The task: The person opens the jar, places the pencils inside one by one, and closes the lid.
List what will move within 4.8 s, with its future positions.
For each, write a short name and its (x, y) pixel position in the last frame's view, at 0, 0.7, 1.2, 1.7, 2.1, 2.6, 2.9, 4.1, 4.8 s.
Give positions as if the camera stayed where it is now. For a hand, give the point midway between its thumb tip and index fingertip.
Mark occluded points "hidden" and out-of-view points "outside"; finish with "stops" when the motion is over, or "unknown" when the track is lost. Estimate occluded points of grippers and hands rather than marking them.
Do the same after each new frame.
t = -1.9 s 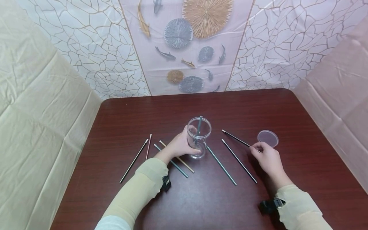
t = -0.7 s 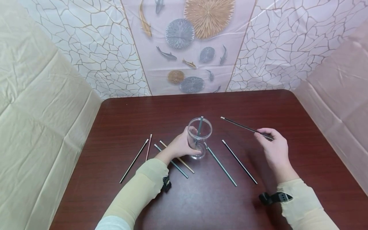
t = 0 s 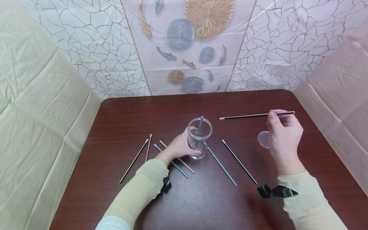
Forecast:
black pencil: (256, 116) (246, 114) (232, 117) (218, 123) (213, 126) (209, 128) (195, 135) stops
right hand: (273, 112) (263, 106) (246, 107) (232, 112) (225, 116) (221, 119) (224, 118) (241, 142) (241, 162)

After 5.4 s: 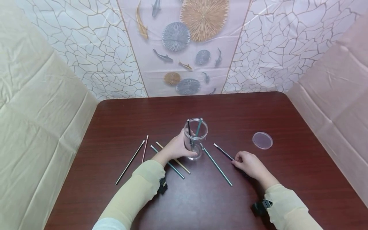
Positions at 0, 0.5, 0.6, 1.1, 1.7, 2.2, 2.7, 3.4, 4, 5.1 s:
dark blue pencil: (233, 160) (234, 155) (234, 154) (232, 145) (231, 139) (231, 135) (235, 130) (239, 114) (225, 116) (212, 125)
right hand: (237, 161) (238, 155) (237, 154) (235, 146) (233, 138) (231, 132) (232, 128) (235, 114) (223, 117) (213, 123)

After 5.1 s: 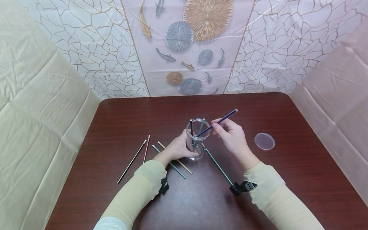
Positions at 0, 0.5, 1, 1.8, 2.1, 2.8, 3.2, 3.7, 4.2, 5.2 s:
dark blue pencil: (214, 125) (200, 136) stops
teal pencil: (219, 166) (219, 166) (219, 166) (219, 166) (219, 166) (219, 166) (219, 166) (221, 165) (219, 161) (230, 140)
right hand: (216, 123) (212, 127) (211, 127) (218, 131) (221, 140) (221, 158) (218, 161) (218, 161) (219, 159) (231, 137)

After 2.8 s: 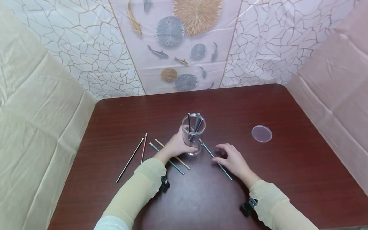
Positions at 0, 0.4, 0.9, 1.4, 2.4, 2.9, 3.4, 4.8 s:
teal pencil: (217, 161) (217, 161) (217, 160) (216, 156) (225, 134) (225, 130) (223, 124) (235, 107)
right hand: (217, 153) (215, 156) (215, 156) (216, 154) (226, 132) (225, 124) (224, 119) (231, 106)

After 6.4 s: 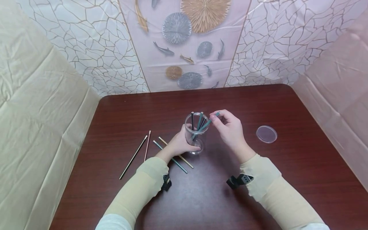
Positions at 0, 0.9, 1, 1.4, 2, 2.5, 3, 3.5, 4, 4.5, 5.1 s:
left hand: (200, 136) (199, 136) (200, 136) (200, 136) (199, 136) (199, 137) (199, 136) (199, 137) (199, 137) (199, 136) (192, 135)
right hand: (214, 116) (215, 116) (214, 117) (212, 120) (204, 126) (199, 128) stops

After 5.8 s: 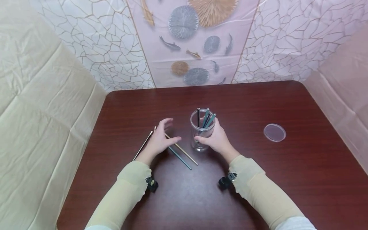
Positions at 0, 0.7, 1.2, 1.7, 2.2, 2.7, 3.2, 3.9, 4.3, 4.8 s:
dark green pencil: (139, 152) (139, 152) (139, 152) (136, 152) (135, 151) (136, 145) (142, 139) (157, 125) (168, 116) (174, 115)
left hand: (180, 128) (150, 132) (143, 140) (145, 143) (145, 145) (145, 138) (151, 129) (160, 121) (170, 113) (179, 107)

